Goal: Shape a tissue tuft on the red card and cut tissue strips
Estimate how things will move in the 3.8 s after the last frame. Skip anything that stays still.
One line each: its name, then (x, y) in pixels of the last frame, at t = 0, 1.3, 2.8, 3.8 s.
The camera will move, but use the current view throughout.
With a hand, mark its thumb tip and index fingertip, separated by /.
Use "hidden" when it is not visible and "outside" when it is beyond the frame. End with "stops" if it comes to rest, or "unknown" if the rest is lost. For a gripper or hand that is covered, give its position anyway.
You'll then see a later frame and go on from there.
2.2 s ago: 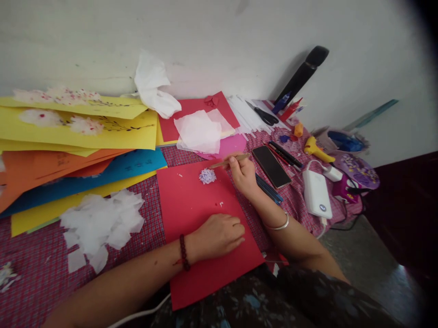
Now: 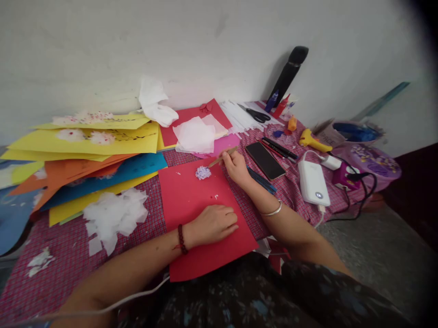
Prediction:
right hand: (223, 150)/(220, 157) (226, 151)/(222, 157) (222, 156)/(220, 160) (219, 158)/(217, 162)

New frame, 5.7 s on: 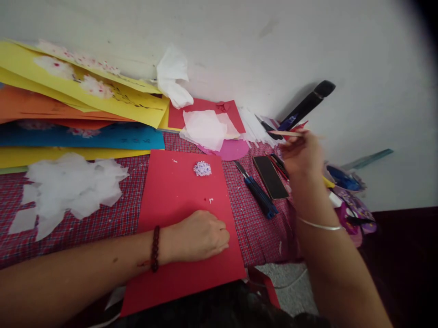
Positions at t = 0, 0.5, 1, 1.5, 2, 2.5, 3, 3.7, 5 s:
flat wooden stick: (290, 133) (237, 158) (235, 159) (234, 160) (241, 152) (237, 167) (282, 169) (271, 173) (265, 176)
left hand: (226, 244)/(214, 245) (226, 244)/(216, 245) (227, 244)/(216, 245) (226, 245)/(215, 245) (228, 243)/(218, 242) (225, 250)/(219, 242) (198, 275)/(212, 248) (143, 234)/(157, 229) (149, 230)/(153, 227)
right hand: (303, 133)/(295, 134) (241, 153)/(233, 158) (236, 153)/(229, 158) (237, 153)/(230, 158) (235, 162)/(228, 161) (235, 162)/(225, 155) (281, 182)/(272, 155) (269, 190)/(272, 170) (271, 184)/(264, 182)

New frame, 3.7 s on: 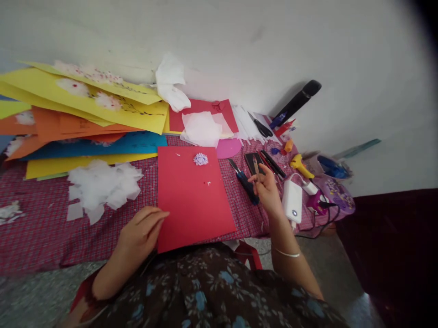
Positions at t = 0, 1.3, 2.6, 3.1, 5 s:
flat wooden stick: (257, 169) (253, 171) (257, 190) (256, 189) (263, 188)
right hand: (255, 183)/(258, 167) (257, 177)/(252, 176) (263, 195)/(258, 191) stops

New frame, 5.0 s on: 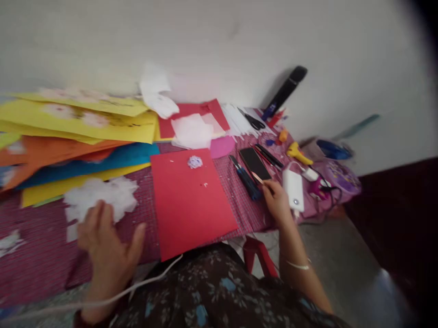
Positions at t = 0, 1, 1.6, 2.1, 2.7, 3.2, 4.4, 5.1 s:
flat wooden stick: (261, 182) (257, 185) (257, 185) (251, 182) (252, 187) stops
white tissue sheet: hidden hidden hidden hidden (210, 124) (206, 121) (175, 226) (181, 227)
right hand: (263, 186)/(260, 184) (265, 192)/(258, 189) (262, 193)/(260, 191) (259, 189)/(255, 189) (231, 141)/(227, 140) (212, 124)/(215, 121) (192, 238)/(189, 237) (214, 230)/(200, 222)

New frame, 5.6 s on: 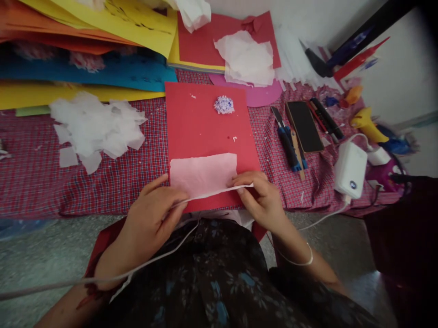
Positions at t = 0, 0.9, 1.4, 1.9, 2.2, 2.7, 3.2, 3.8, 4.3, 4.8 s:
white tissue sheet: (204, 178) (210, 164) (208, 166) (209, 168) (208, 165) (212, 168) (212, 163) (214, 167) (209, 177) (211, 186)
left hand: (183, 203)/(191, 199) (186, 186)/(187, 158) (181, 183)/(181, 159) (182, 182)/(184, 163) (180, 183)/(182, 162) (177, 189)/(179, 165) (180, 181)/(186, 154) (187, 190)/(196, 180) (194, 179)/(194, 183) (192, 175)/(208, 144)
right hand: (238, 188)/(233, 188) (241, 172)/(240, 159) (244, 179)/(243, 158) (243, 179)/(243, 161) (242, 177)/(242, 158) (244, 179)/(244, 157) (244, 179)/(243, 157) (253, 178)/(247, 154) (227, 170)/(219, 158) (232, 171)/(228, 172)

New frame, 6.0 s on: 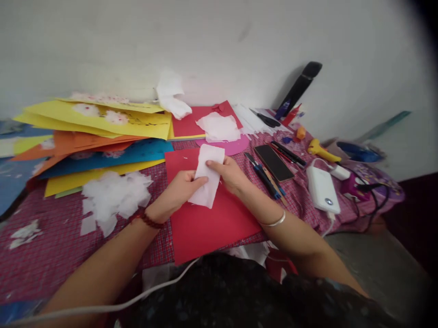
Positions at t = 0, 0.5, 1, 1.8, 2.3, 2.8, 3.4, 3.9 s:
flat wooden stick: (272, 183) (272, 183) (273, 182) (332, 141) hidden hidden hidden hidden
white tissue sheet: (207, 176) (193, 167) (174, 156) (185, 164) (188, 166) (191, 168) (174, 160) (180, 160)
left hand: (208, 179)/(208, 182) (199, 168)/(198, 163) (175, 160)/(183, 156) (183, 160)/(181, 159) unknown
right hand: (204, 162)/(206, 160) (226, 163)/(221, 157) (281, 197)/(282, 190) (338, 157)/(335, 159) (309, 154)/(313, 152) (313, 150)/(314, 153) (261, 181)/(262, 171) (262, 177)/(256, 166)

